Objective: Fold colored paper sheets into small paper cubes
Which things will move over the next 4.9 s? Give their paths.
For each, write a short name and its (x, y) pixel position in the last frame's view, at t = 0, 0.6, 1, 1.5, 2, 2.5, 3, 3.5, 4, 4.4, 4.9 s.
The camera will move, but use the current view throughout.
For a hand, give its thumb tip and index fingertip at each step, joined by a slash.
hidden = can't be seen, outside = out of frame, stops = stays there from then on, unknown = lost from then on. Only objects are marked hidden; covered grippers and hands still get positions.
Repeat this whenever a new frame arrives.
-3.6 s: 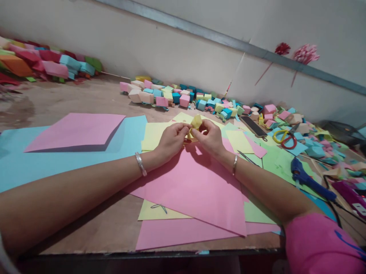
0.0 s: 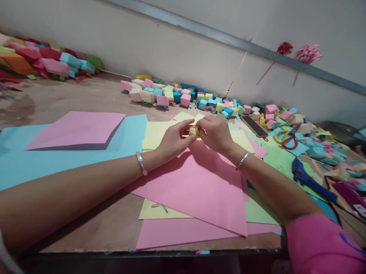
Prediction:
left hand: (195, 137)/(196, 122) (190, 135)/(196, 123) (191, 135)/(196, 122) (191, 136)/(197, 122) (193, 136)/(195, 121) (193, 134)/(194, 121) (197, 138)/(198, 126) (190, 141)/(200, 129) (191, 141)/(198, 131) (193, 145)/(195, 130) (188, 139)/(194, 122)
right hand: (202, 128)/(198, 130) (197, 129)/(196, 132) (198, 128)/(198, 132) (197, 128)/(196, 131) (198, 129)/(198, 133) (196, 132)/(194, 132) (200, 132)/(203, 136) (200, 133)/(201, 138) (199, 135)/(200, 142) (197, 137)/(198, 143) (206, 122)/(203, 126)

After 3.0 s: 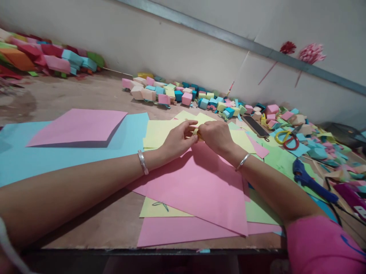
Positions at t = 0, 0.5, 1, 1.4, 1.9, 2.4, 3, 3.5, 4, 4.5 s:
small yellow paper cube: (197, 133) (196, 135) (195, 136) (196, 136) (193, 130) (194, 129) (205, 139) (200, 142) (197, 144) (198, 147)
left hand: (199, 137)/(199, 125) (191, 140)/(201, 128) (192, 140)/(199, 130) (194, 144)/(197, 129) (189, 137)/(195, 121) (192, 135)/(198, 122) (200, 145)/(204, 144) (198, 147)/(199, 149) (195, 144)/(197, 143) (198, 148)/(195, 151)
right hand: (201, 131)/(204, 135) (202, 132)/(202, 137) (200, 134)/(201, 140) (198, 136)/(199, 142) (207, 121)/(204, 125) (212, 133)/(208, 127) (209, 137)/(202, 137) (208, 136)/(204, 138) (205, 141)/(208, 147) (206, 141)/(205, 147)

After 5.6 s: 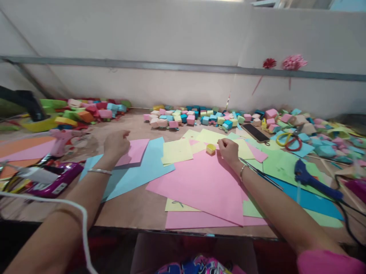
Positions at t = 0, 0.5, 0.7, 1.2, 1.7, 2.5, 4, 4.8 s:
pink square paper sheet: (132, 152) (126, 152) (119, 152) (184, 149) (191, 194) (196, 208) (190, 188) (190, 191)
left hand: (135, 136)/(132, 131) (148, 154)/(137, 147) (140, 153)/(137, 142) (176, 164)/(188, 161) (168, 213)/(182, 209) (174, 214)/(175, 217) (168, 201)/(176, 199) (167, 205)/(177, 200)
right hand: (220, 141)/(220, 149) (219, 142)/(217, 148) (218, 141)/(217, 147) (218, 143)/(214, 142) (231, 215)/(215, 199) (220, 211)/(218, 215) (209, 184)/(214, 190) (211, 187)/(205, 179)

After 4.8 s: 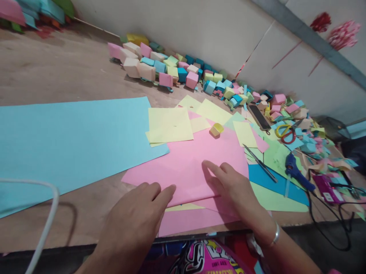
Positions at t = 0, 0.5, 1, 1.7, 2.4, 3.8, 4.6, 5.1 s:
pink square paper sheet: (190, 183) (188, 184) (185, 185) (197, 179) (193, 176) (200, 178) stops
left hand: (158, 200)/(170, 191) (154, 204)/(172, 191) (148, 209)/(168, 190) (192, 197)/(195, 178) (188, 196)/(192, 179) (188, 192)/(193, 175) (188, 193)/(193, 175) (190, 197)/(193, 175)
right hand: (215, 179)/(208, 168) (218, 181)/(202, 167) (215, 181)/(201, 167) (211, 180)/(199, 166) (203, 183)/(191, 168) (218, 214)/(204, 190) (267, 207)/(253, 184) (234, 194)/(229, 197)

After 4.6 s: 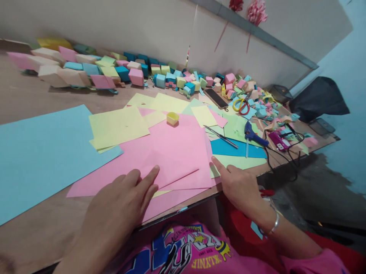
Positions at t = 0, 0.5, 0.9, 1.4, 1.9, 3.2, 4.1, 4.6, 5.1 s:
pink square paper sheet: (165, 170) (163, 169) (160, 145) (140, 144) (128, 121) (133, 131) (141, 123) (149, 138) (137, 161)
left hand: (152, 187)/(156, 169) (154, 190)/(156, 169) (131, 159)/(136, 160) (115, 141)/(106, 151) (115, 132)/(124, 131) (136, 151)/(139, 160) (123, 115)/(138, 133) (137, 154)/(148, 144) (126, 168)/(143, 151)
right hand: (228, 172)/(214, 158) (196, 172)/(194, 176) (192, 131)/(186, 137) (170, 114)/(164, 118) (149, 125)/(151, 128) (162, 110)/(171, 114) (177, 117)/(176, 121) (177, 132)/(157, 111) (172, 157)/(159, 162)

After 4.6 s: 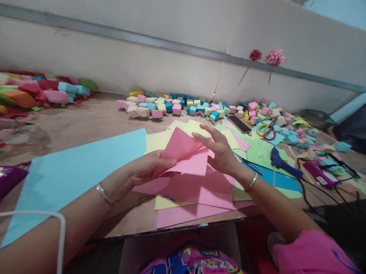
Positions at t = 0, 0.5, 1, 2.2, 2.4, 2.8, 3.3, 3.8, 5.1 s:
pink square paper sheet: (186, 153) (179, 169) (187, 171) (183, 154) (183, 158) (187, 156) (184, 155) (184, 152) (185, 160)
left hand: (179, 163)/(184, 157) (174, 171)/(181, 162) unknown
right hand: (206, 150)/(194, 135) (202, 170)/(192, 172) (199, 173)/(198, 173) unknown

